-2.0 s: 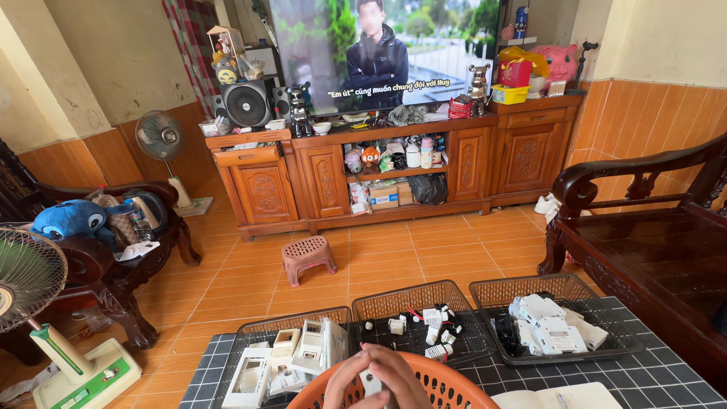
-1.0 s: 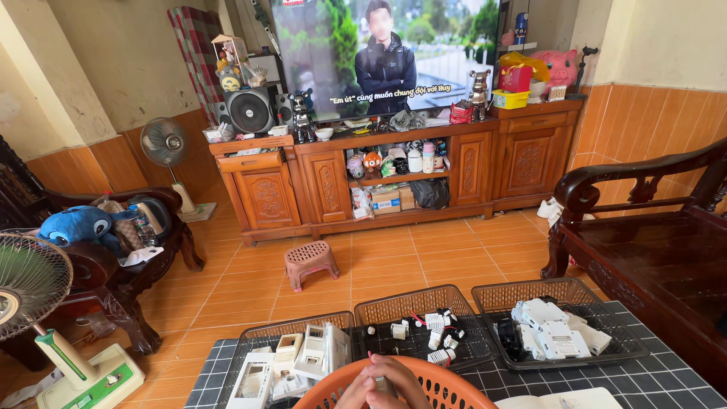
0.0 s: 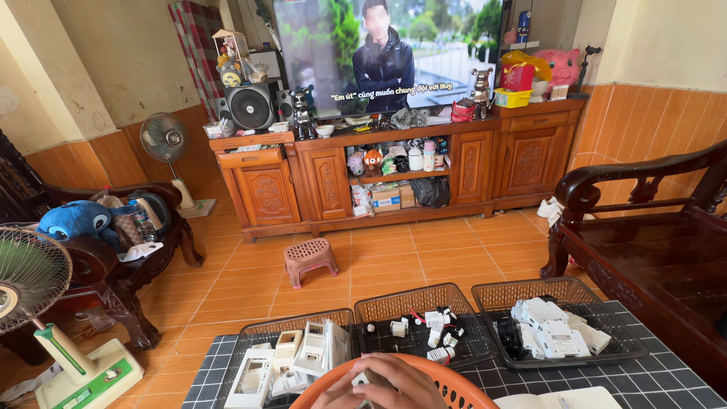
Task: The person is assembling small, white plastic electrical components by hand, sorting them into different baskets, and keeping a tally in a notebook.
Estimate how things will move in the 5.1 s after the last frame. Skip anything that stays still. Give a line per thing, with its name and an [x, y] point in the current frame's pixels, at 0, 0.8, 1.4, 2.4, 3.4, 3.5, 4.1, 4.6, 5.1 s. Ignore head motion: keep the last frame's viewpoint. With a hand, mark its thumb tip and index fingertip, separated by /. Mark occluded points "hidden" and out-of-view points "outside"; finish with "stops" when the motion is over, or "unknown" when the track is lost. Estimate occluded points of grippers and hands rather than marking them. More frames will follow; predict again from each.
white circuit breaker: [365, 385] [414, 379] [405, 382] [391, 393] [591, 299] [580, 325] [593, 332] stops
left hand: [352, 394]/[359, 372] [381, 388]/[374, 356] [383, 384]/[382, 351] outside/[369, 382] outside/[348, 353] outside/[348, 353] outside/[342, 352] outside/[339, 356] outside/[340, 357]
right hand: [365, 395]/[355, 387] [436, 323]/[376, 342] [431, 336]/[374, 326] [410, 336]/[362, 359] [585, 311]/[592, 294] [583, 335]/[585, 308] outside outside outside

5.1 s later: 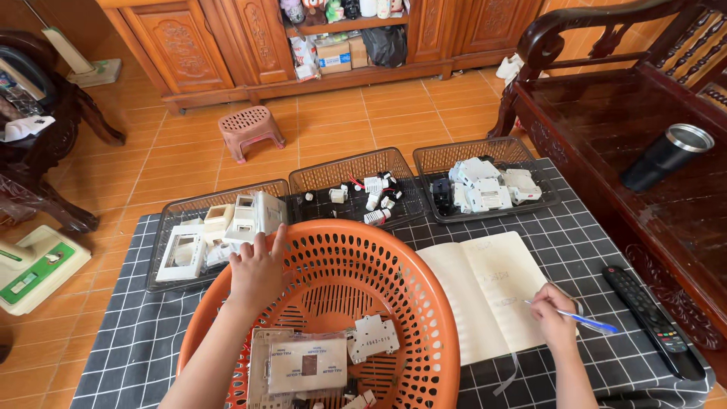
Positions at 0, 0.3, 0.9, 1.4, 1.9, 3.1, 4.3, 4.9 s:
white circuit breaker with printed number: [373, 337] [373, 337] [373, 337] [373, 337] [373, 337] [349, 335] [341, 284] [327, 301]
blue ballpoint pen: [574, 317] [565, 312] [563, 314] [504, 298] stops
left hand: [293, 273]/[281, 226] [294, 272]/[281, 225] [295, 274]/[281, 225] [296, 278]/[286, 226] [298, 271]/[293, 225] [309, 274]/[290, 229] [326, 269]/[347, 248] [339, 310]/[340, 257]
right hand: [535, 305]/[539, 311] [529, 300]/[534, 309] [530, 303]/[532, 309] [491, 255]/[476, 236] [380, 358]/[376, 325] [372, 353]/[357, 313] [333, 335]/[326, 241] [328, 335]/[322, 264]

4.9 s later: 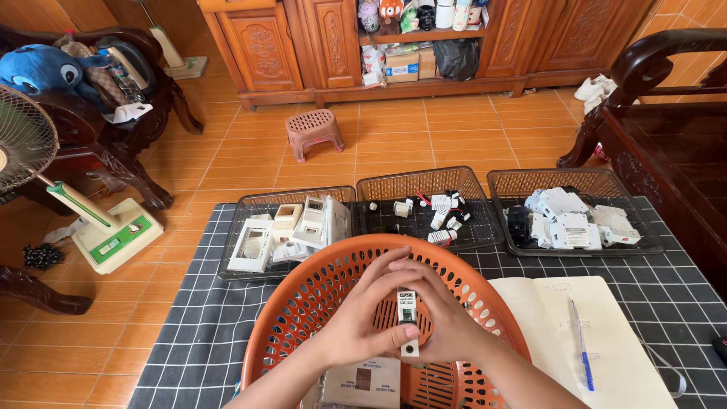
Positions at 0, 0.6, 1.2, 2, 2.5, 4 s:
white circuit breaker with printed number: [408, 322] [398, 328] [418, 302] [407, 302] [402, 320] [412, 302]
left hand: [416, 333]/[420, 276] [397, 293]/[412, 285] [419, 327]/[426, 287] [411, 310]/[417, 295] [399, 296]/[405, 278] [416, 307]/[416, 273]
right hand: [390, 352]/[392, 278] [381, 352]/[382, 283] [398, 334]/[399, 262] [391, 336]/[395, 267] [386, 340]/[389, 273] [395, 329]/[397, 264]

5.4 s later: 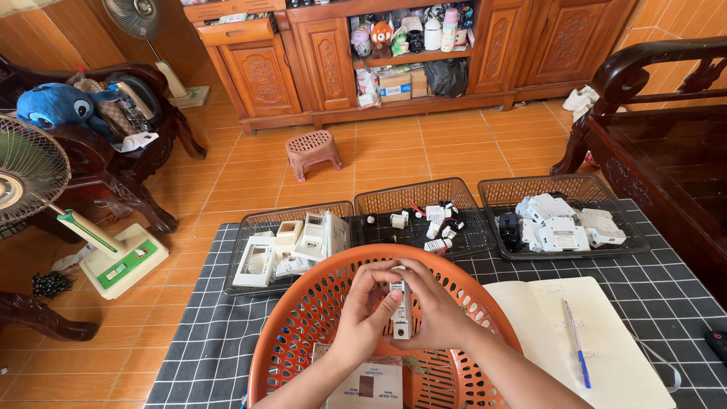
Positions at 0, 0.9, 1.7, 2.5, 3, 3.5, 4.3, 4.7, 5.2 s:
white circuit breaker with printed number: [400, 307] [405, 302] [408, 300] [407, 267] [403, 273] [411, 278] [400, 286] [402, 273] [405, 295]
left hand: [397, 292]/[401, 281] [406, 303]/[410, 280] [419, 316]/[417, 288] [382, 289]/[372, 249] [379, 307]/[375, 249] [397, 312]/[387, 258] [381, 316]/[391, 272] [387, 304]/[380, 258] [394, 312]/[396, 265]
right hand: [389, 338]/[387, 273] [392, 330]/[394, 267] [398, 330]/[394, 270] [400, 305]/[433, 237] [414, 301]/[434, 250] [423, 310]/[441, 263] [411, 299]/[419, 252] [417, 297]/[435, 249] [396, 330]/[403, 284]

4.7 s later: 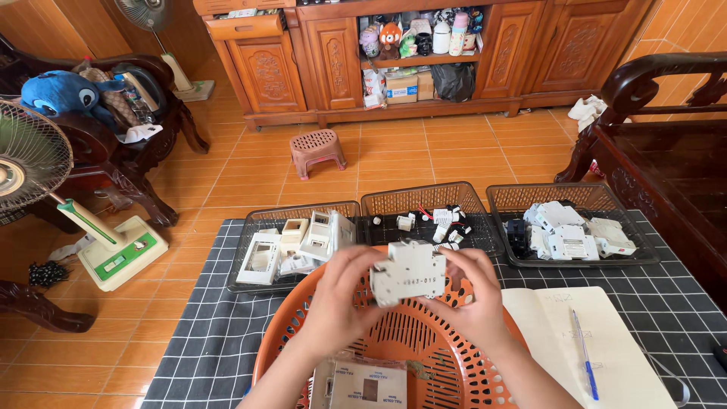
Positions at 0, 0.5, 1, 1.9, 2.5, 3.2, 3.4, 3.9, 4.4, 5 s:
white circuit breaker with printed number: [408, 274] [409, 296] [405, 271] [403, 282] [409, 286] [404, 275] [404, 263] [409, 268] [405, 268] [405, 278]
left hand: [392, 305]/[386, 258] [397, 314]/[400, 266] [382, 299]/[377, 250] [380, 292]/[385, 249] [388, 321]/[410, 293] [380, 291]/[388, 246] [373, 288]/[378, 238] [383, 298]/[366, 237] [376, 292]/[381, 248] [389, 311]/[379, 264]
right hand: [421, 299]/[441, 251] [399, 332]/[408, 286] [414, 305]/[431, 253] [409, 314]/[425, 275] [417, 291]/[428, 246] [414, 307]/[434, 264] [420, 295]/[441, 248] [425, 300]/[438, 250] [421, 299]/[442, 252] [418, 301]/[436, 253]

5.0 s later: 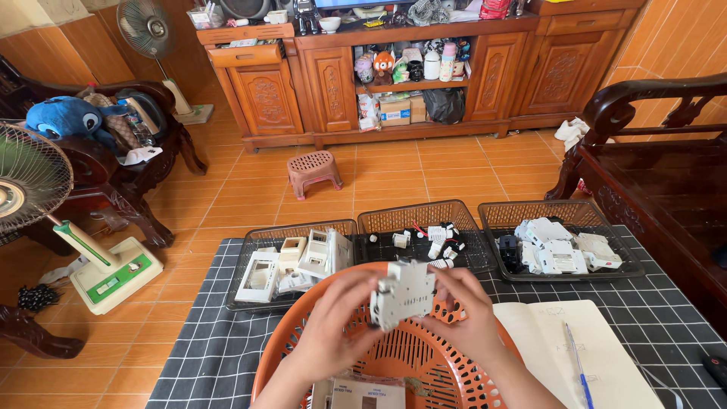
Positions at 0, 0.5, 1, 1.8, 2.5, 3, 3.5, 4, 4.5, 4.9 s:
white circuit breaker with printed number: [403, 294] [411, 295] [427, 310] [421, 306] [430, 313] [426, 308] [426, 311] [434, 317] [431, 295] [429, 307]
left hand: [388, 326]/[378, 280] [381, 314]/[378, 268] [398, 339]/[388, 277] [391, 321]/[389, 294] [374, 325]/[403, 290] [380, 316]/[386, 294] [392, 323]/[373, 275] [392, 304]/[397, 276] [407, 335]/[386, 272] [402, 330]/[393, 269]
right hand: [417, 317]/[433, 269] [431, 326]/[455, 284] [456, 340]/[457, 296] [454, 326]/[431, 277] [468, 334]/[477, 293] [460, 309]/[456, 279] [462, 330]/[466, 327] [457, 336]/[474, 340] [466, 280]/[461, 302] [436, 325]/[465, 330]

